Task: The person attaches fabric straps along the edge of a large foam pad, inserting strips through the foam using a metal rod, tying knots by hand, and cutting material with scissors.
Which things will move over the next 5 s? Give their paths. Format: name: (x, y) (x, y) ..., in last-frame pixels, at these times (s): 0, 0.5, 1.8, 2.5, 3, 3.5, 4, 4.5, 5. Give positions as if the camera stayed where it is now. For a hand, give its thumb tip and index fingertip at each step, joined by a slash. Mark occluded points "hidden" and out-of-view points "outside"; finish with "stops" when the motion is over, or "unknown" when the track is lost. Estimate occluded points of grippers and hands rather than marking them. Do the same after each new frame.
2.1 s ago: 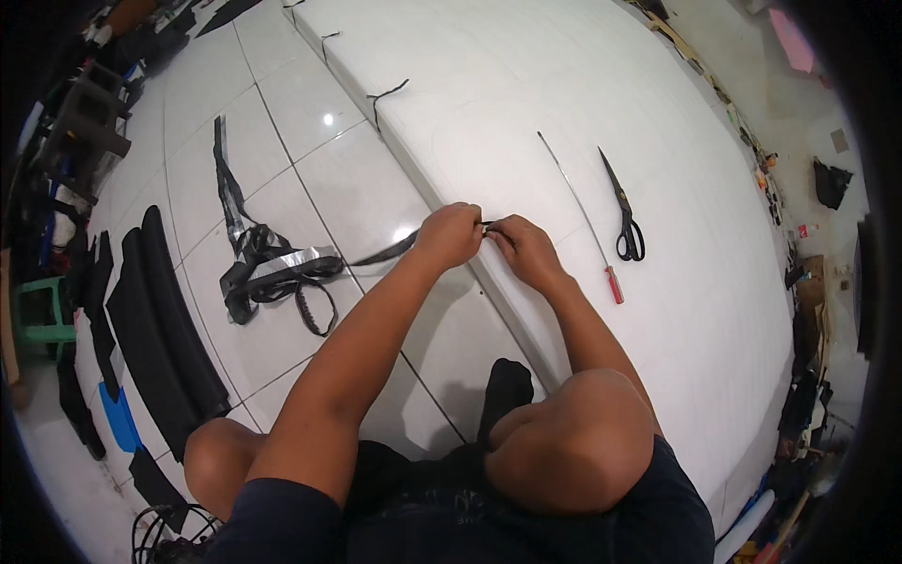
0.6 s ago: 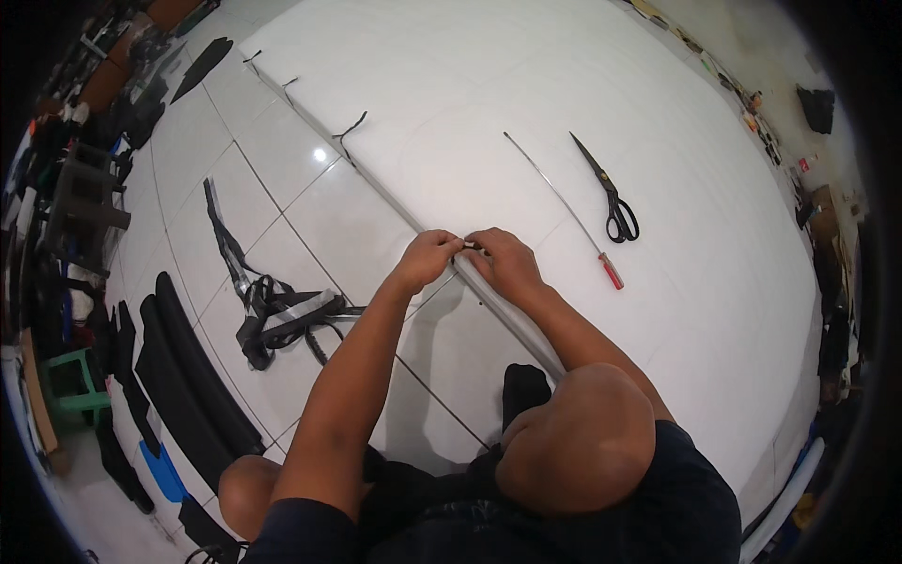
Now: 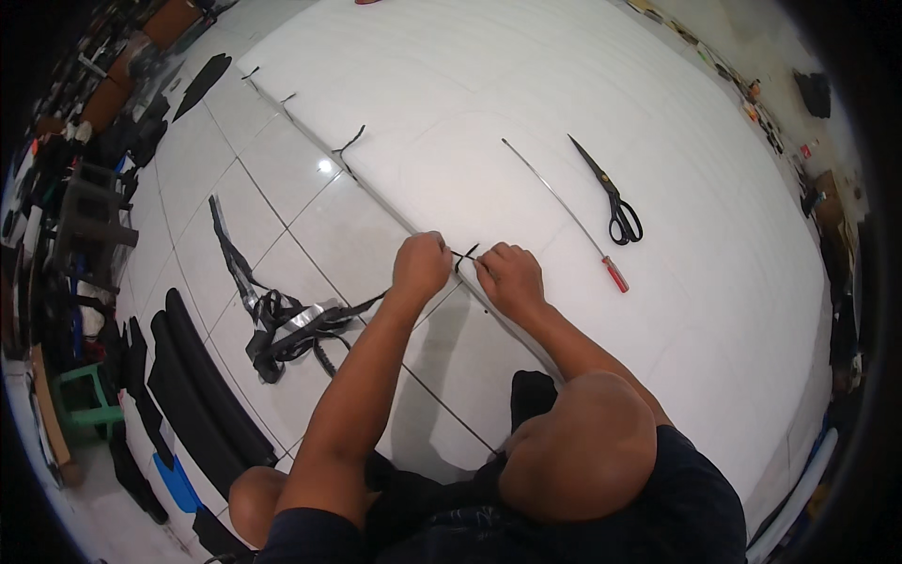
large black scissors: (613, 195) (613, 195) (613, 195) (613, 195) (601, 209) (517, 307) (515, 294) (615, 261) (705, 331)
long black fabric strap: (299, 326) (305, 327) (318, 327) (306, 329) (294, 323) (317, 304) (312, 293) (306, 313) (313, 344)
left hand: (455, 252)/(442, 255) (466, 267)/(464, 263) (446, 251)/(445, 254) (441, 261)/(432, 262) (429, 256)/(419, 267) (432, 254)/(424, 268) (426, 279)/(424, 292) (433, 325)/(435, 334) (554, 339)/(559, 345)
right hand: (480, 265)/(487, 267) (471, 259)/(468, 255) (464, 255)/(463, 251) (499, 235)/(495, 229) (608, 249)/(611, 254) (546, 325)/(547, 359) (566, 306)/(564, 343) (614, 313)/(622, 311) (702, 358)/(707, 358)

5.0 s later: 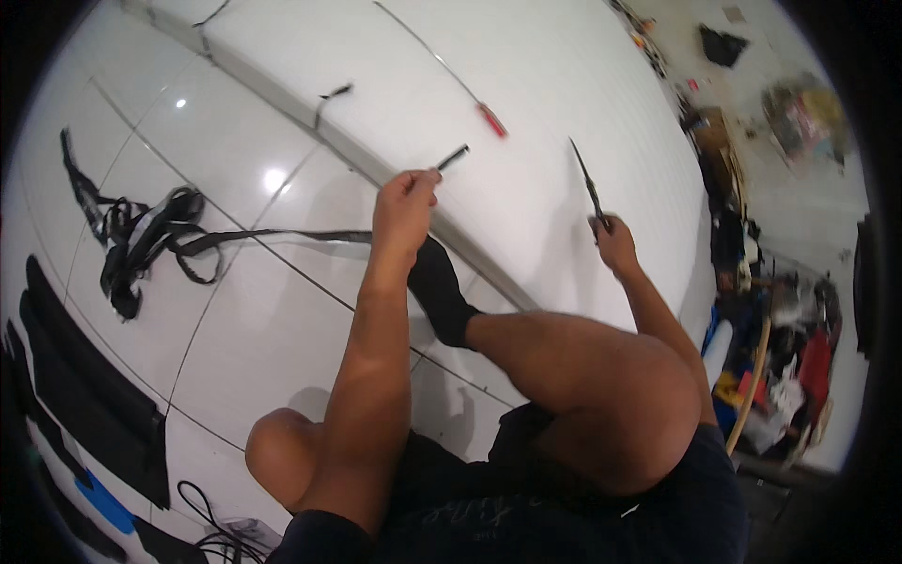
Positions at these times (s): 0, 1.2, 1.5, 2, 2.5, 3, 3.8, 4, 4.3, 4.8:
metal rod with red handle: (445, 66) (445, 66) (445, 66) (444, 76) (578, 204) (582, 235) (503, 191) (518, 190) (514, 186) (562, 189)
long black fabric strap: (162, 233) (273, 236) (226, 238) (185, 233) (179, 238) (176, 236) (189, 240) (190, 233) (201, 238) (200, 239)
left hand: (436, 180)/(440, 190) (464, 211)/(434, 213) (446, 204)/(388, 222) (457, 206)/(392, 216) (454, 201)/(391, 209) (457, 202)/(392, 210) (442, 187)/(424, 196) (451, 184)/(413, 201) (461, 182)/(403, 196) (438, 199)/(397, 192)
right hand: (589, 218)/(593, 221) (484, 203)/(476, 197) (468, 195)/(461, 188) (480, 128)/(483, 120) (645, 239)/(635, 222) (645, 257)/(636, 245) (564, 176)/(552, 173) (569, 178)/(555, 174) (562, 182)/(546, 178) (627, 186)/(624, 182)

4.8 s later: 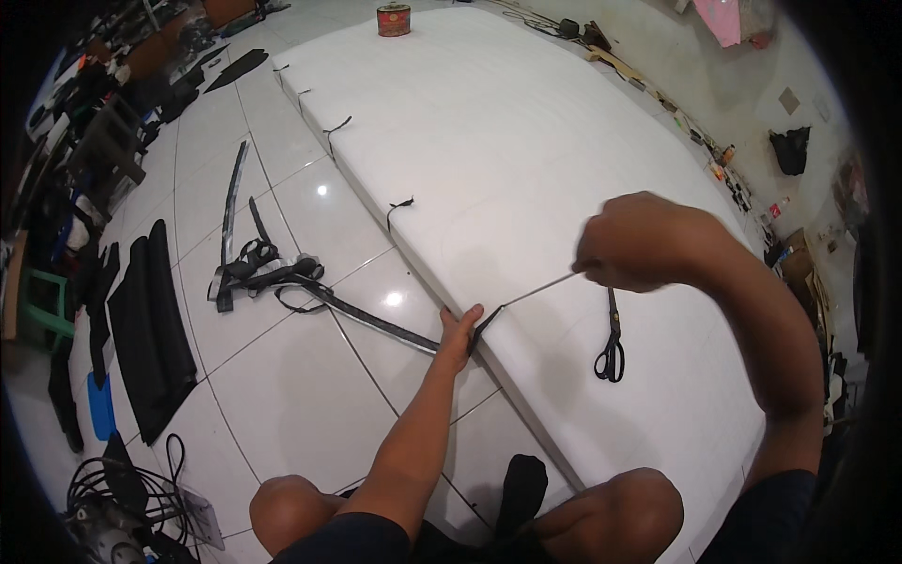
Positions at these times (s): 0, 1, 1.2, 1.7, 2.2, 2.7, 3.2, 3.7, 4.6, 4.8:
long black fabric strap: (289, 274) (348, 307) (353, 300) (331, 293) (335, 290) (340, 296) (334, 293) (333, 294) (347, 294) (352, 293)
left hand: (475, 307)/(453, 303) (449, 342)/(446, 348) (452, 345)/(447, 350) (440, 350)/(431, 340) (458, 320)/(451, 315) (459, 317)/(457, 320) (459, 324)/(452, 322) (446, 315)/(445, 316) (447, 316)/(444, 320) (443, 312)/(435, 315)
right hand: (595, 267)/(602, 269) (442, 396)/(440, 392) (440, 353)/(429, 356) (438, 343)/(428, 346) (432, 389)/(431, 388) (473, 341)/(471, 343) (471, 321)/(469, 319) (467, 328)/(472, 315) (479, 323)/(481, 320) (485, 321)/(489, 319)

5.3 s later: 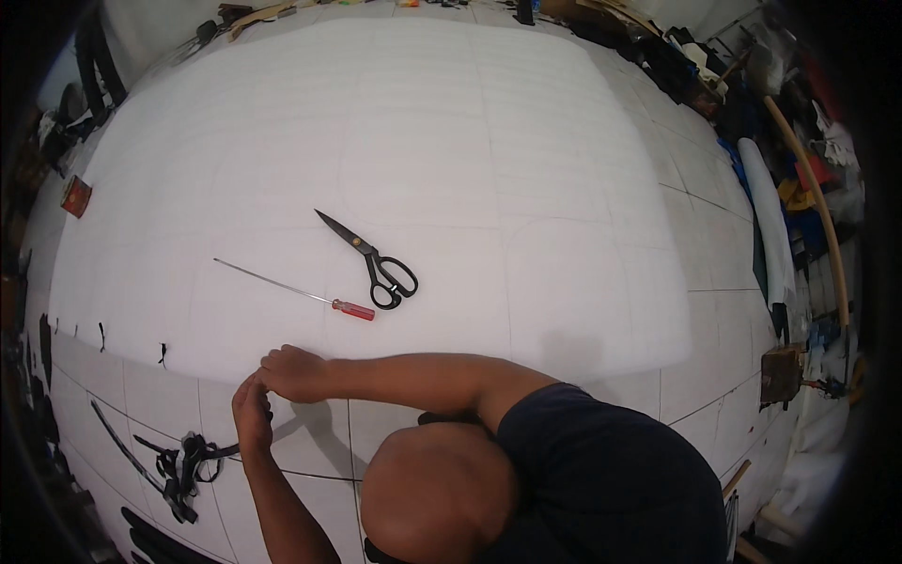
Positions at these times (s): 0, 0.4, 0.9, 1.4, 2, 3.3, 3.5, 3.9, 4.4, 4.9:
large black scissors: (369, 252) (369, 252) (369, 252) (369, 252) (369, 252) (361, 317) (335, 409) (318, 410) (374, 223) (353, 243)
long black fabric strap: (193, 455) (192, 461) (192, 458) (193, 456) (189, 460) (179, 467) (181, 463) (183, 459) (198, 460) (249, 476)
left hand: (254, 379)/(262, 379) (258, 381)/(257, 378) (255, 382)/(257, 383) (260, 382)/(256, 382) (259, 373)/(264, 370) (256, 405)/(258, 411) (251, 405)/(256, 412) (234, 417)/(241, 423) (367, 430)/(385, 436) (450, 402)/(464, 406)
right hand: (268, 387)/(268, 381) (261, 381)/(257, 375) (264, 381)/(257, 381) (265, 378)/(267, 374) (273, 371)/(273, 370) (394, 353)/(400, 345) (367, 414)/(384, 420) (348, 430)/(365, 427) (403, 255)/(419, 234) (383, 268)/(361, 254)

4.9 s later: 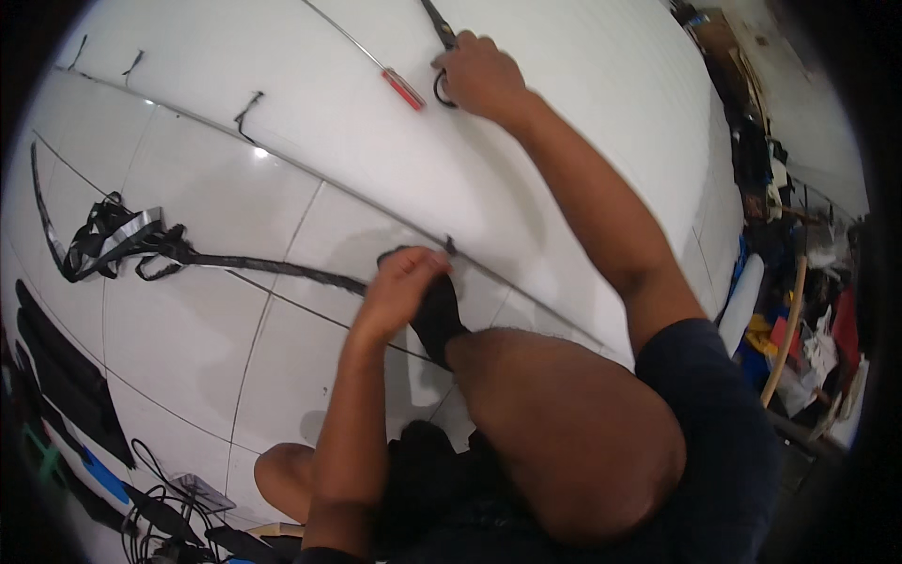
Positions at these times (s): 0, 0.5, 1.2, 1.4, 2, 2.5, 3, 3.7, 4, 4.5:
metal rod with red handle: (355, 44) (371, 103) (652, 123) hidden hidden hidden (697, 228) (627, 125) (632, 122) (654, 115)
long black fabric strap: (158, 243) (160, 292) (153, 274) (151, 291) (200, 310) (197, 303) (241, 288) (227, 267) (202, 281) (176, 286)
left hand: (438, 253)/(447, 267) (398, 225)/(410, 232) (467, 246)/(444, 234) (477, 256)/(439, 239) (455, 222)/(450, 225) (460, 222)/(434, 223) (459, 216)/(429, 206) (472, 200)/(428, 209) (451, 204)/(417, 210) (467, 218)/(434, 210)
right hand: (454, 81)/(437, 56) (421, 166)/(421, 134) (657, 201)/(651, 198) (676, 236)/(682, 248) (671, 241)/(670, 258) (669, 236)/(666, 244) (677, 227)/(670, 239) (627, 179)/(646, 176) (620, 175)/(639, 166) (622, 183)/(640, 186)

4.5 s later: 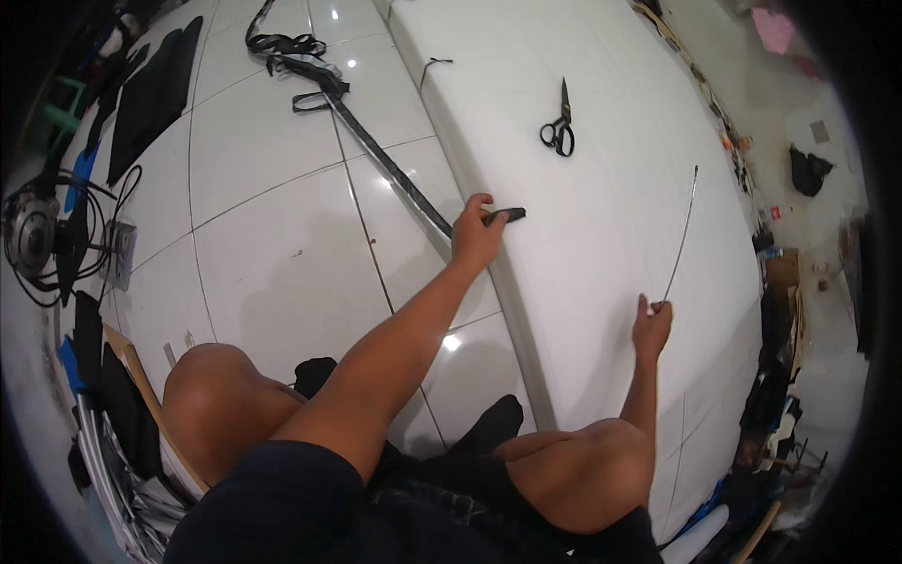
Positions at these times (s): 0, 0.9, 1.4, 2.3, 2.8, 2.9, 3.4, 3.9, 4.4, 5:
metal rod with red handle: (684, 243) (601, 217) (523, 115) (550, 144) (577, 262) (575, 261) (583, 233) (542, 178) (542, 174) (575, 161)
long black fabric strap: (321, 79) (344, 77) (344, 70) (343, 76) (322, 76) (321, 77) (323, 81) (328, 82) (328, 85) (343, 97)
left hand: (504, 212)/(484, 197) (506, 197)/(498, 197) (487, 188)/(487, 194) (491, 199)/(457, 201) (501, 204)/(453, 197) (501, 204)/(452, 196) (499, 205)/(451, 197) (495, 189)/(470, 196) (502, 186)/(459, 190) (495, 180)/(458, 184)
right hand: (637, 296)/(651, 308) (569, 288)/(584, 291) (496, 203)/(500, 196) (565, 211)/(566, 199) (631, 331)/(627, 302) (631, 330)/(628, 301) (641, 277)/(636, 261) (579, 173)/(572, 169) (580, 177)/(577, 173) (625, 159)/(632, 155)

